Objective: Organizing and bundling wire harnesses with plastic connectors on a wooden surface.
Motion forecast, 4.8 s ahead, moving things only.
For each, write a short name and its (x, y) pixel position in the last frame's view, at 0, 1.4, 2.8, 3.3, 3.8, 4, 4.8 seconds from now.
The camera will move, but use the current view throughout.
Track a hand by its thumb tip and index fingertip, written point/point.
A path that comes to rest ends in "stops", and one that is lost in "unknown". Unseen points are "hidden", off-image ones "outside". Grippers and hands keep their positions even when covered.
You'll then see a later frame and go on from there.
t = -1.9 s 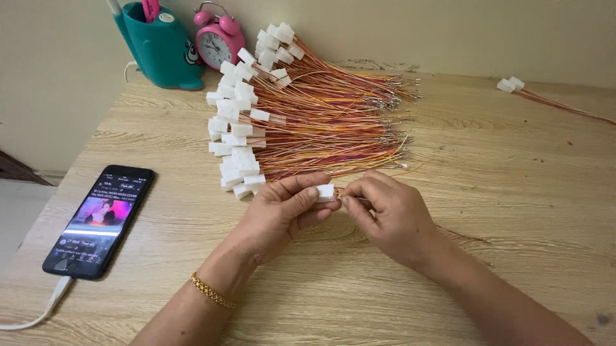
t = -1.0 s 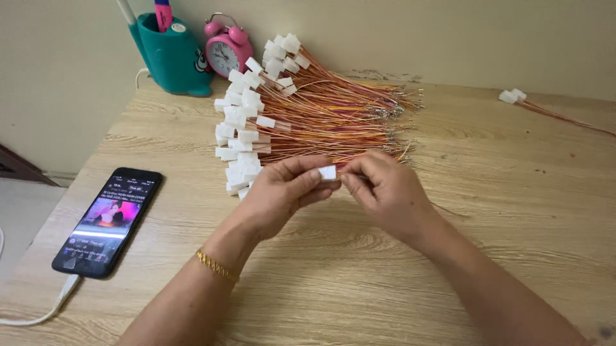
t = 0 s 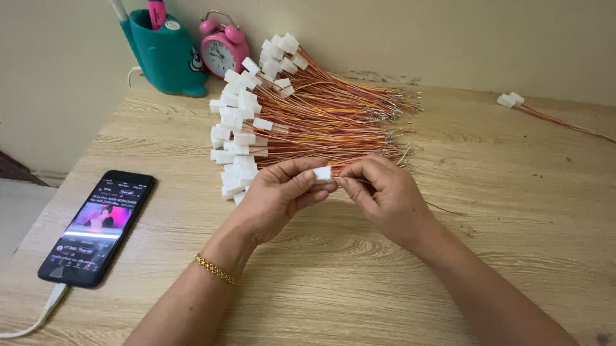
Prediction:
wire harness with white connector: (334, 175) (336, 179) (349, 172) (346, 178) stops
left hand: (314, 173)/(324, 161) (313, 180)/(322, 167) (320, 174)/(325, 161) (334, 175)/(338, 166) (334, 174)/(337, 171) (333, 171)/(339, 169) (324, 175)/(331, 162)
right hand: (344, 180)/(341, 180) (342, 181)/(341, 184) (378, 162)/(371, 167) (355, 170)/(353, 177) (352, 178)/(345, 177) (356, 174)/(350, 172) (358, 172)/(356, 172)

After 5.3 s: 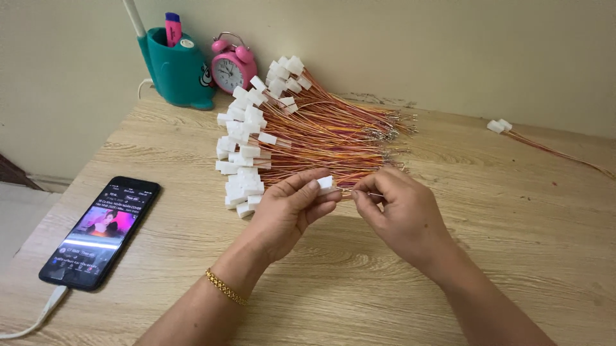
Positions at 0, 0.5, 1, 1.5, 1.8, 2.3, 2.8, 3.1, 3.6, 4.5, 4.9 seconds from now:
wire harness with white connector: (342, 187) (343, 192) (345, 194) (346, 197) (344, 199) (344, 195) (348, 194) (322, 164) (306, 172) hidden hidden
left hand: (317, 183)/(326, 172) (320, 186)/(332, 174) (324, 190)/(334, 178) (327, 190)/(336, 182) (327, 194)/(336, 186) (325, 191)/(334, 183) (327, 191)/(336, 177) (267, 154)/(277, 143) (254, 172)/(261, 153) (232, 81)/(230, 82) (257, 100)/(251, 91)
right hand: (357, 195)/(356, 193) (353, 200)/(354, 201) (353, 200)/(355, 203) (351, 203)/(353, 203) (350, 204)/(348, 204) (349, 200)/(347, 202) (345, 201)/(341, 189) (379, 173)/(374, 175) (363, 186)/(365, 171) (314, 99)/(336, 94) (323, 111)/(336, 98)

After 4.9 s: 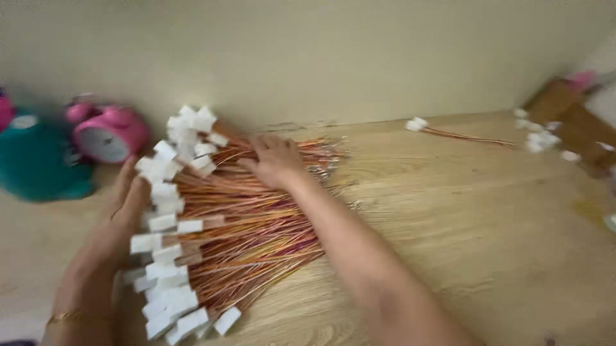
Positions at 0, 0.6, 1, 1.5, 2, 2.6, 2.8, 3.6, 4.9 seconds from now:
large pile of wire harnesses: (236, 213) (297, 220) (310, 226) stops
small bundle of wire harnesses: hidden hidden hidden (291, 238) (322, 190) (290, 238) (293, 237) (283, 242) (266, 272)
left hand: (141, 178)/(132, 159) (224, 186)/(196, 164) (155, 220)/(156, 194) (171, 219)/(158, 193) (240, 215)/(211, 190) (280, 212)/(267, 196) (250, 228)/(272, 201) (209, 216)/(225, 202) (199, 204)/(217, 199)
right hand: (237, 159)/(247, 135) (293, 170)/(301, 149) (288, 287)/(279, 270) (289, 255)/(289, 245) (317, 195)/(311, 197) (291, 241)/(284, 223) (304, 241)/(292, 232) (362, 225)/(355, 221) (326, 197)/(321, 198)

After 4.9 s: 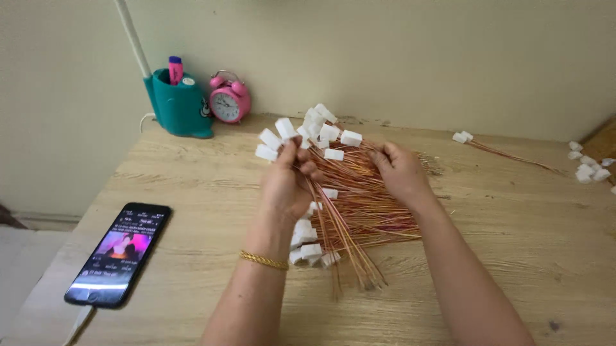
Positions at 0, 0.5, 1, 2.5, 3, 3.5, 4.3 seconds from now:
small bundle of wire harnesses: (320, 197) (354, 197) (359, 191) (345, 193) (338, 189) (324, 191) (340, 197)
left hand: (289, 140)/(300, 139) (328, 160)/(338, 170) (345, 140)/(338, 156) (339, 148)/(337, 150) (317, 160)/(331, 162) (306, 158)/(316, 163) (311, 159)/(321, 159)
right hand: (371, 156)/(368, 158) (367, 149)/(362, 149) (355, 156)/(346, 153) (354, 183)/(349, 167) unknown

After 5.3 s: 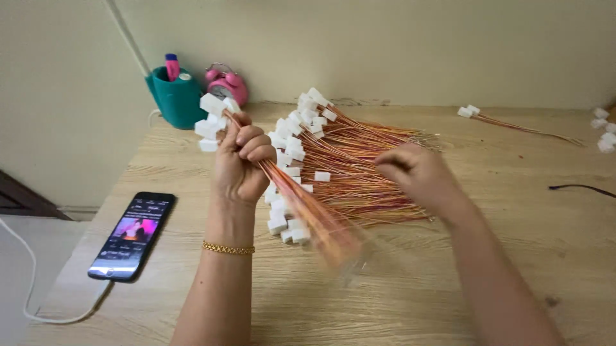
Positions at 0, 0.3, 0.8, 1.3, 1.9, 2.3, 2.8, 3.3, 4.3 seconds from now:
small bundle of wire harnesses: (277, 178) (283, 178) (284, 183) (326, 181) (326, 172) (294, 162) (266, 166) (272, 167) (298, 176)
left hand: (233, 119)/(240, 115) (251, 115)/(262, 112) (254, 119)/(266, 119) (303, 141)/(315, 133) (299, 138)/(319, 129) (263, 125)/(274, 120) (222, 115)/(233, 109) (236, 120)/(245, 115) (274, 127)/(283, 126)
right hand: (380, 173)/(375, 168) (343, 182)/(341, 176) (340, 176)/(340, 174) (320, 128)/(321, 126) (300, 134)/(314, 124) (369, 201)/(366, 194) (335, 226)/(328, 193) (343, 141)/(359, 123) (390, 135)/(401, 126)

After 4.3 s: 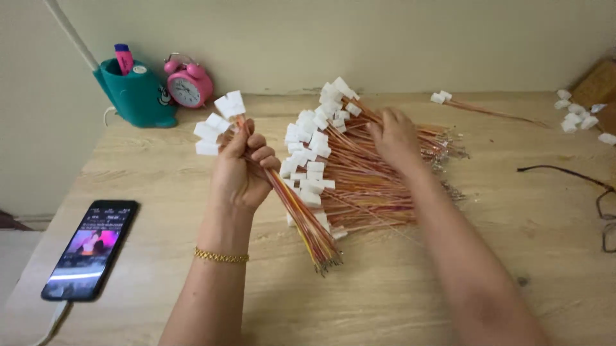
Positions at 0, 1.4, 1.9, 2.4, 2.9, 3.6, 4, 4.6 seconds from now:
small bundle of wire harnesses: (270, 175) (278, 170) (267, 167) (288, 177) (353, 200) (335, 235) (325, 266) (322, 259)
left hand: (241, 124)/(251, 122) (244, 107)/(262, 102) (229, 107)/(247, 100) (269, 117)/(284, 112) (339, 151)/(352, 167) (299, 192)/(320, 186) (265, 212)/(284, 212) (272, 204)/(288, 205)
right hand: (365, 126)/(375, 115) (345, 186)/(343, 182) (348, 181)/(346, 176) (384, 140)/(378, 140) (364, 158)/(358, 135) (350, 247)/(322, 204) (388, 274)/(378, 248) (400, 234)/(388, 228)

